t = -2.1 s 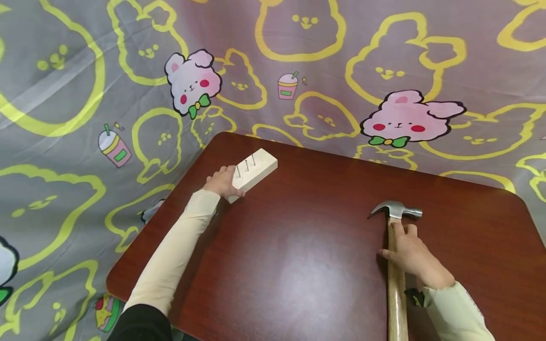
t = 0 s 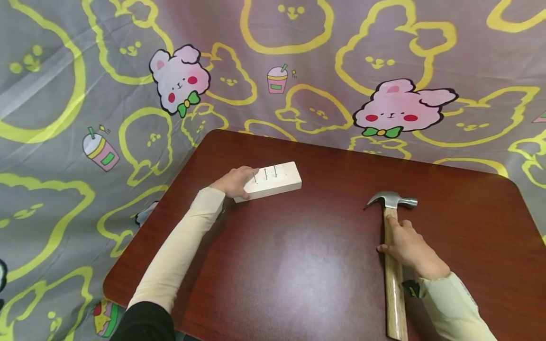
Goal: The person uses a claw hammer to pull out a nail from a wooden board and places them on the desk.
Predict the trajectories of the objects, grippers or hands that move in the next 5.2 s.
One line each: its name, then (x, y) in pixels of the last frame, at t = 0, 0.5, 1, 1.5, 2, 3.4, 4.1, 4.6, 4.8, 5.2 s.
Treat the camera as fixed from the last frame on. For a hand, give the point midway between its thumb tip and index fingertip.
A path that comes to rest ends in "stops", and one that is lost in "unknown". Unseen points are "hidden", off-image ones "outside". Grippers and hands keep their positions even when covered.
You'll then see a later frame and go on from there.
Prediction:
pale wooden block: (268, 181) (286, 188) (304, 202) (309, 204) (308, 204) hidden (307, 207) stops
claw hammer with wooden handle: (393, 258) (393, 258) (393, 258) (393, 258) (393, 257) (388, 248) (387, 248) (388, 248) (388, 245) (391, 236)
thin metal nail: (276, 170) (293, 181) (312, 195) (319, 197) stops
thin metal nail: (265, 173) (282, 182) (301, 196) (307, 197) stops
left hand: (253, 183) (270, 189) (286, 200) (292, 201) (291, 201) unknown
right hand: (385, 233) (385, 232) (385, 232) (389, 233) (390, 262) (373, 256) (374, 253) (375, 253) (374, 252) (375, 245)

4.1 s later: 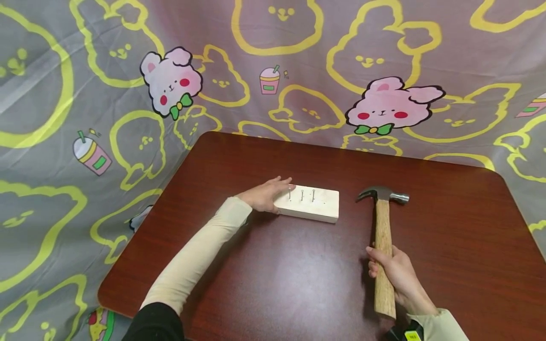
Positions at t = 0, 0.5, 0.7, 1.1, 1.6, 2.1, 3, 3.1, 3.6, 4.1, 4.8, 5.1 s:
claw hammer with wooden handle: (383, 242) (384, 242) (383, 239) (386, 230) (380, 225) (365, 230) (339, 236) (339, 237) (337, 236) (351, 230) (362, 226) (359, 233)
left hand: (286, 200) (286, 200) (287, 201) (287, 200) (285, 172) (341, 196) (350, 195) (346, 197) (321, 186) (314, 190) (320, 189) (320, 192)
right hand: (370, 247) (371, 247) (370, 246) (371, 239) (365, 239) (350, 246) (326, 256) (326, 256) (353, 242) (379, 245) (403, 248) (373, 273)

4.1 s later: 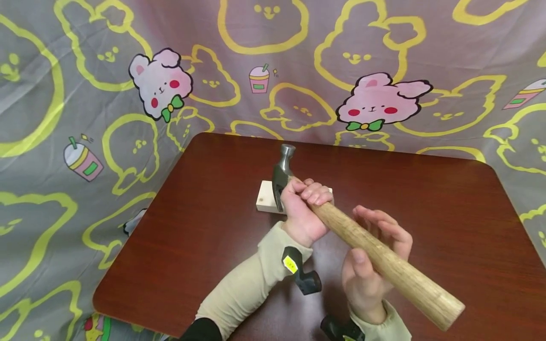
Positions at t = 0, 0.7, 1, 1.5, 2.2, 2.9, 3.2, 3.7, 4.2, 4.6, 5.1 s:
pale wooden block: (268, 198) (268, 198) (268, 198) (268, 198) (268, 198) (295, 200) (296, 200) (294, 200) stops
claw hammer with wooden handle: (341, 225) (351, 222) (347, 229) (339, 247) (388, 223) (402, 207) (391, 191) (371, 178) (353, 174) (342, 170) (330, 167)
left hand: (304, 188) (310, 187) (310, 190) (319, 201) (352, 220) (274, 196) (278, 195) stops
right hand: (366, 239) (389, 242) (359, 267) (328, 298) (405, 235) (457, 187) (427, 168) (388, 150) (352, 144) (332, 139) (315, 135)

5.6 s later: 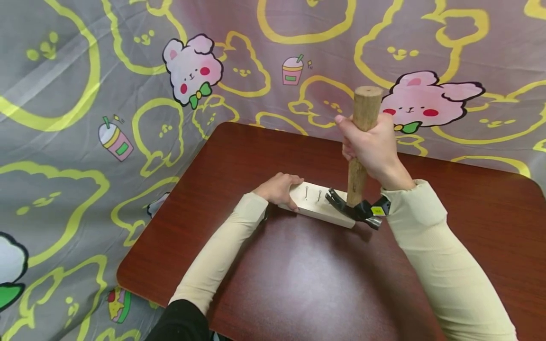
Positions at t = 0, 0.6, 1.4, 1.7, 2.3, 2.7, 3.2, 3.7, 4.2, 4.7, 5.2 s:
claw hammer with wooden handle: (358, 165) (359, 165) (378, 167) (382, 167) (386, 167) (389, 167) (392, 168) (406, 172) (410, 174) (420, 174) (430, 186)
left hand: (301, 196) (300, 196) (301, 196) (301, 196) (304, 195) (304, 195) (303, 195) (303, 195) (303, 195) (309, 194) (324, 190)
right hand: (343, 128) (344, 127) (375, 133) (381, 135) (389, 136) (393, 137) (404, 138) (429, 142) (437, 146) (450, 148) (482, 158)

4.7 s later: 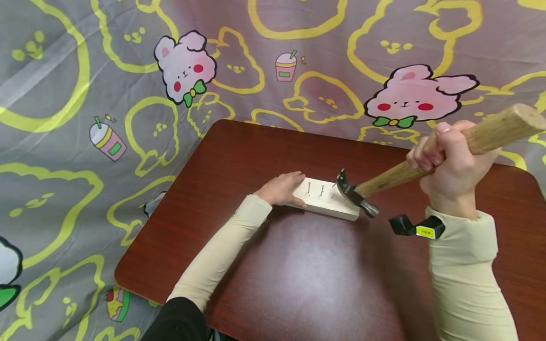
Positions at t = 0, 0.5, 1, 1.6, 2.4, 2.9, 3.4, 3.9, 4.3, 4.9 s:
claw hammer with wooden handle: (414, 168) (423, 179) (429, 194) (430, 195) (427, 193) (425, 196) (425, 196) (419, 195) (396, 187) (371, 169)
thin metal nail: (334, 186) (332, 192) (329, 203) (331, 202) (265, 196) (251, 206) (251, 208) (254, 208) hidden hidden
left hand: (306, 191) (319, 186) (330, 206) (329, 205) (264, 207) (247, 215) (247, 218) (250, 215) (278, 195) (302, 191)
right hand: (442, 141) (474, 151) (494, 169) (491, 172) (476, 168) (472, 166) (467, 166) (458, 167) (405, 150) (359, 131)

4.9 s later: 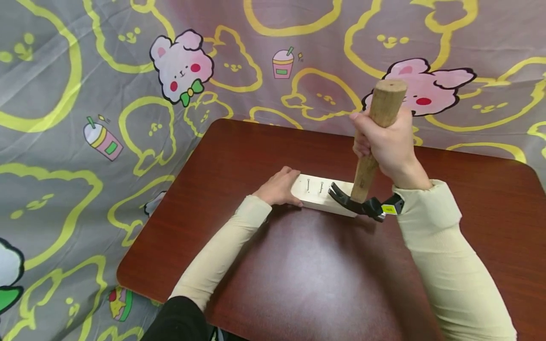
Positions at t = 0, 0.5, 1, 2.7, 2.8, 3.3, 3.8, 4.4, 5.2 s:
claw hammer with wooden handle: (369, 162) (356, 154) (348, 152) (398, 155) (399, 157) (398, 158) (402, 161) (403, 174) (399, 178)
thin metal nail: (321, 188) (321, 188) hidden (330, 176) (333, 176) (328, 180) (328, 185) (321, 195) (321, 198)
left hand: (301, 188) (302, 188) (305, 187) (308, 187) (310, 186) (309, 186) (307, 182) (322, 195) (320, 202)
right hand: (357, 124) (339, 119) (332, 116) (416, 124) (425, 125) (422, 125) (427, 128) (434, 143) (430, 147)

